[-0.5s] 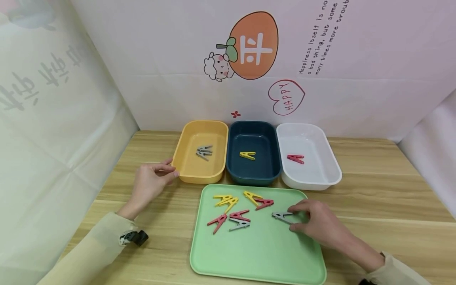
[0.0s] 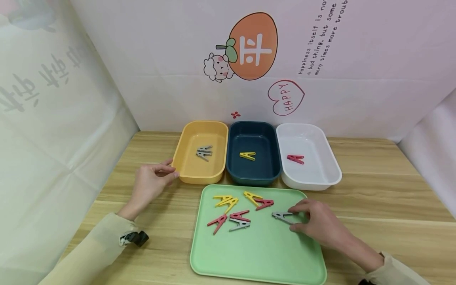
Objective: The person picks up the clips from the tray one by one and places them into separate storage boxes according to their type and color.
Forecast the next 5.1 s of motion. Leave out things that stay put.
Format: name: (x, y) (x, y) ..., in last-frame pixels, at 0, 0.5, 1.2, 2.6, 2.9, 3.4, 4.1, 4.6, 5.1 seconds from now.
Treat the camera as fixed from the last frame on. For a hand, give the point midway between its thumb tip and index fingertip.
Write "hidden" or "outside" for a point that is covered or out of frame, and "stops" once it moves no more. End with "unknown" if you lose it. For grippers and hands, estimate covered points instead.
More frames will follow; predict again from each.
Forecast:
gray clothespin: (281, 216) (283, 217) (282, 217) (278, 212) (275, 206) (274, 191) (273, 173) (267, 162) (254, 149)
right hand: (292, 221) (294, 218) (293, 216) (290, 210) (288, 204) (287, 190) (286, 172) (280, 161) (267, 149)

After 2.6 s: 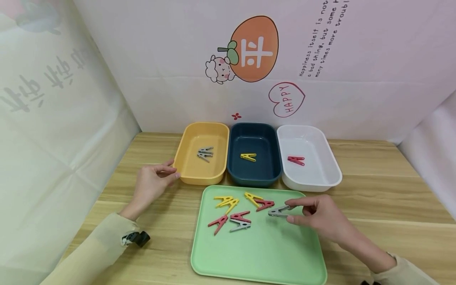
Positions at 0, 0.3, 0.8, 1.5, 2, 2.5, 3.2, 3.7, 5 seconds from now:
gray clothespin: (279, 212) (276, 207) (274, 192) (273, 173) (268, 163) (254, 150) (233, 141) (225, 137) (201, 143)
right hand: (291, 211) (289, 205) (287, 191) (287, 173) (281, 162) (268, 150) (245, 140) (235, 136) (209, 140)

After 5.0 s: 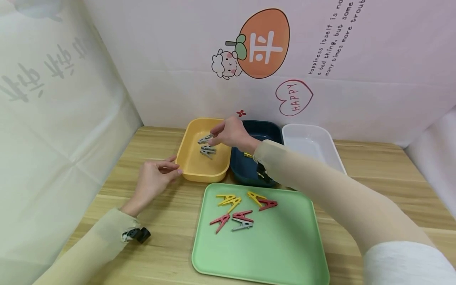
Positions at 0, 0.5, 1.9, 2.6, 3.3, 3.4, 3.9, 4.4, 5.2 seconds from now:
gray clothespin: (205, 140) (199, 141) (198, 150) (203, 161) stops
right hand: (213, 138) (207, 139) (205, 150) (217, 149) (245, 176) (251, 180) (277, 193) (289, 205) (284, 210)

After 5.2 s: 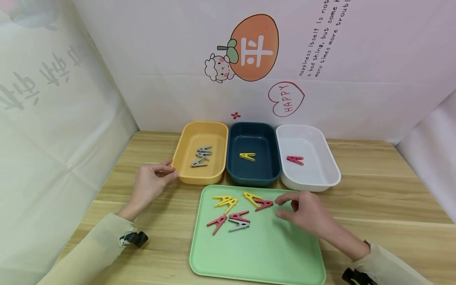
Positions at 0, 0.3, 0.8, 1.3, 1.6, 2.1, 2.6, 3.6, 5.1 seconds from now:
red clothespin: (265, 204) (265, 204) (263, 211) (262, 212) (265, 216) (264, 225) (263, 226) (264, 224) (272, 222)
right hand: (279, 209) (274, 203) (272, 214) (271, 210) (274, 213) (273, 218) (267, 218) (272, 223) (282, 223)

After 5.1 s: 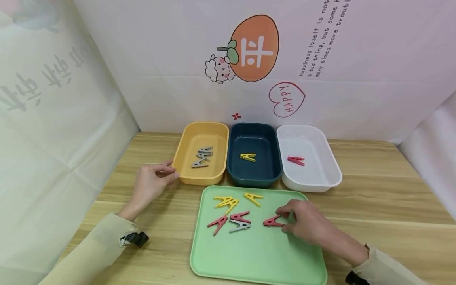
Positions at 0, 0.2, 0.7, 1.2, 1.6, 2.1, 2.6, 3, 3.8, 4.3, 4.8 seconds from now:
red clothespin: (273, 222) (273, 222) (276, 220) (277, 217) (278, 214) (281, 202) (294, 177) (305, 162) (304, 158) (301, 160) (300, 168)
right hand: (283, 224) (283, 223) (286, 218) (287, 216) (288, 213) (293, 201) (308, 177) (316, 163) (313, 159) stops

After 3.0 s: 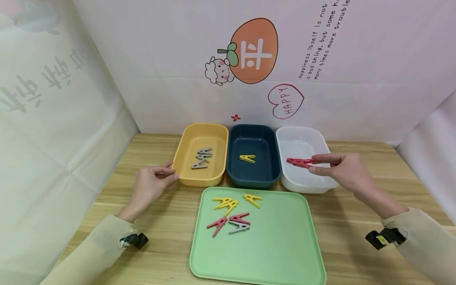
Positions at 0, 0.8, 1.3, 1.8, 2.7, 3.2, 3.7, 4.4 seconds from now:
right hand: (314, 165) (312, 160) (308, 160) (309, 161) (301, 192) (277, 208) (264, 202) (263, 205)

